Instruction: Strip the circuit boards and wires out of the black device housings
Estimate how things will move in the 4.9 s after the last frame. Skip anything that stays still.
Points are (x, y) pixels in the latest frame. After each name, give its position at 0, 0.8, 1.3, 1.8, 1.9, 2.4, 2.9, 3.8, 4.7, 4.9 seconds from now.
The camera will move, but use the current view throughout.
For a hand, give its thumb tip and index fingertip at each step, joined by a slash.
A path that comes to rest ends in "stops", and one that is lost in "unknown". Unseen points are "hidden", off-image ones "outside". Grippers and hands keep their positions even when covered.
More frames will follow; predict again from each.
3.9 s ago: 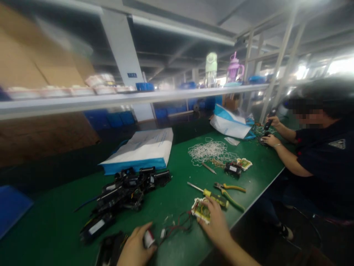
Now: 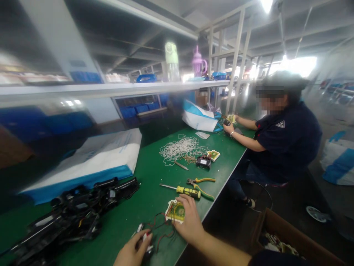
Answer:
white-framed circuit board with wired red battery: (175, 211) (179, 210) (179, 213) (178, 212) (177, 212) (179, 212) (178, 214) (256, 187) (278, 238) (278, 238)
left hand: (151, 232)/(152, 230) (138, 245)/(140, 238) (147, 233)/(149, 227) (164, 245)/(162, 226) (162, 246)/(160, 225) (154, 261)/(150, 225) (150, 265)/(143, 229) (153, 245)/(143, 217) (157, 229)/(150, 215) (159, 231)/(153, 216)
right hand: (178, 218)/(177, 199) (177, 221)/(177, 204) (175, 222)/(177, 204) (181, 212)/(177, 206) (181, 212)/(177, 206) (182, 217)/(180, 204) (175, 231)/(173, 212) (264, 172)/(257, 166) (290, 204)/(284, 196) (255, 178)/(249, 173)

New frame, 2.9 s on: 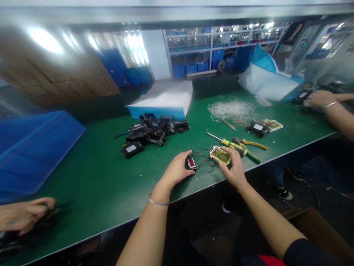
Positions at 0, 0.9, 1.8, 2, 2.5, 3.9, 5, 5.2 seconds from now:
white-framed circuit board with wired red battery: (219, 156) outside (332, 226) (332, 226) hidden hidden hidden hidden
black device housing: (258, 129) (258, 129) (258, 129) (258, 129) (254, 125) (187, 156) (194, 162) (191, 160)
white-framed circuit board with wires: (273, 126) (273, 126) (273, 126) (273, 126) (276, 123) (207, 158) (219, 154) (217, 155)
left hand: (194, 172)/(192, 151) (198, 164)/(192, 145) (199, 158)/(195, 148) (202, 159)/(198, 149) (200, 159)/(198, 150) (197, 156)/(191, 148) (200, 171)/(202, 153) (198, 169)/(200, 152)
right hand: (220, 162)/(221, 148) outside outside (336, 162)/(329, 154) (255, 130)/(258, 122) (198, 166)/(197, 150) (215, 160)/(220, 143) (213, 162)/(217, 145)

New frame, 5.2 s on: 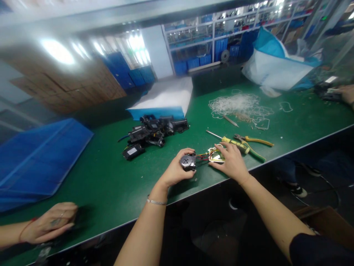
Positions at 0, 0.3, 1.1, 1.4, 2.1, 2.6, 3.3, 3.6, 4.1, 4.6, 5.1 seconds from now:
yellow and green cutting pliers: (251, 144) (251, 144) (251, 144) (251, 144) (247, 140) (255, 155) (210, 180) (208, 178) (207, 172) (206, 175) (205, 176)
left hand: (195, 171)/(195, 154) (193, 167)/(191, 150) (190, 170)/(190, 153) (195, 160)/(190, 153) (192, 160)/(193, 154) (189, 159)/(190, 153) (189, 159)/(189, 155) stops
right hand: (211, 162)/(215, 145) (212, 163)/(213, 146) (203, 171)/(197, 168) (202, 171)/(195, 165) (248, 149)/(252, 134) (259, 153)/(248, 154) (210, 179)/(206, 182) (207, 176)/(204, 178) (205, 172)/(203, 174) (203, 176)/(201, 178) (202, 175)/(200, 178)

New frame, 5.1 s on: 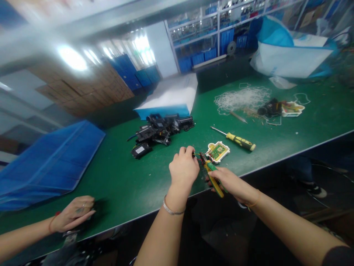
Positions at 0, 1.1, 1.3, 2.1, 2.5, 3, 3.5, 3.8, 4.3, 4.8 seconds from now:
black device housing: (194, 156) (194, 156) (194, 156) (194, 157) (192, 162) (190, 163) (186, 160) (187, 157) (195, 155) (196, 155)
yellow and green cutting pliers: (211, 174) (213, 174) (213, 174) (230, 151) (258, 136) (264, 141) stops
left hand: (194, 158)/(193, 153) (194, 158)/(194, 153) (194, 158)/(194, 154) (196, 158)/(193, 152) (203, 173)/(195, 153) (193, 175)/(191, 156) (193, 171)/(184, 147) (194, 167)/(185, 148) (203, 166)/(196, 147) (202, 164)/(198, 146)
right hand: (208, 173)/(207, 176) (208, 172)/(206, 175) (209, 171)/(209, 175) (226, 158)/(223, 152) (256, 138)/(260, 129) (198, 170)/(198, 152) (203, 165)/(200, 169) (212, 155)/(208, 161) (215, 168)/(214, 176) (219, 161)/(219, 168)

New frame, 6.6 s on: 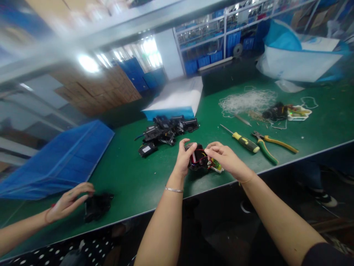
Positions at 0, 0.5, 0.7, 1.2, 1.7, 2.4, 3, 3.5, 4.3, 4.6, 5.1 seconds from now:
black device housing: (198, 159) (189, 158) (195, 159) (196, 154) (196, 155) (192, 156) (196, 153) (202, 152) (205, 154) (201, 153) (199, 154)
white-framed circuit board with wires: (216, 166) (205, 174) (201, 170) (211, 168) (215, 168) (219, 164) (203, 177) (205, 179) (214, 180) (216, 177) (225, 177)
left hand: (197, 145)/(191, 141) (190, 146)/(185, 146) (194, 146)/(192, 147) (192, 142)/(191, 142) (193, 141)/(192, 144) (189, 145)/(187, 142) (192, 141)/(192, 144) (201, 144)/(203, 145) (198, 141)/(201, 144) (187, 140)/(194, 141) (178, 141)/(191, 137)
right hand: (206, 151)/(210, 161) (197, 156)/(197, 163) (206, 142)/(201, 152) (192, 157)/(194, 168) (197, 155)/(197, 166) (195, 165)/(195, 154) (208, 144)/(209, 154) (207, 147)/(213, 162) (218, 143)/(226, 161) (218, 151)/(222, 169) (222, 149)/(222, 159)

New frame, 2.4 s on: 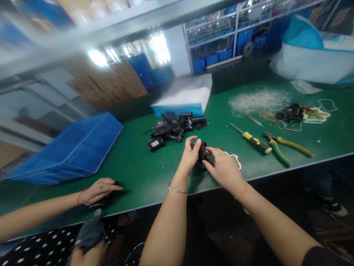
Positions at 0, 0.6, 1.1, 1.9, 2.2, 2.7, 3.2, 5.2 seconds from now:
black device housing: (202, 151) (207, 149) (214, 149) (217, 150) (213, 149) (211, 150) (211, 150) hidden
white-framed circuit board with wires: (235, 160) (219, 172) (222, 173) (231, 174) (235, 171) (241, 173) (227, 171) (208, 173)
left hand: (200, 140)/(197, 138) (203, 137)/(202, 140) (213, 139)/(215, 141) (210, 137)/(213, 140) (200, 135)/(207, 136) (191, 135)/(204, 133) (199, 136)/(206, 135) unknown
right hand: (206, 160)/(206, 150) (222, 139)/(223, 150) (221, 142)/(227, 158) (235, 139)/(241, 158) (234, 147)/(238, 166) (237, 146)/(235, 156) (218, 156)/(222, 155) (208, 138)/(207, 152)

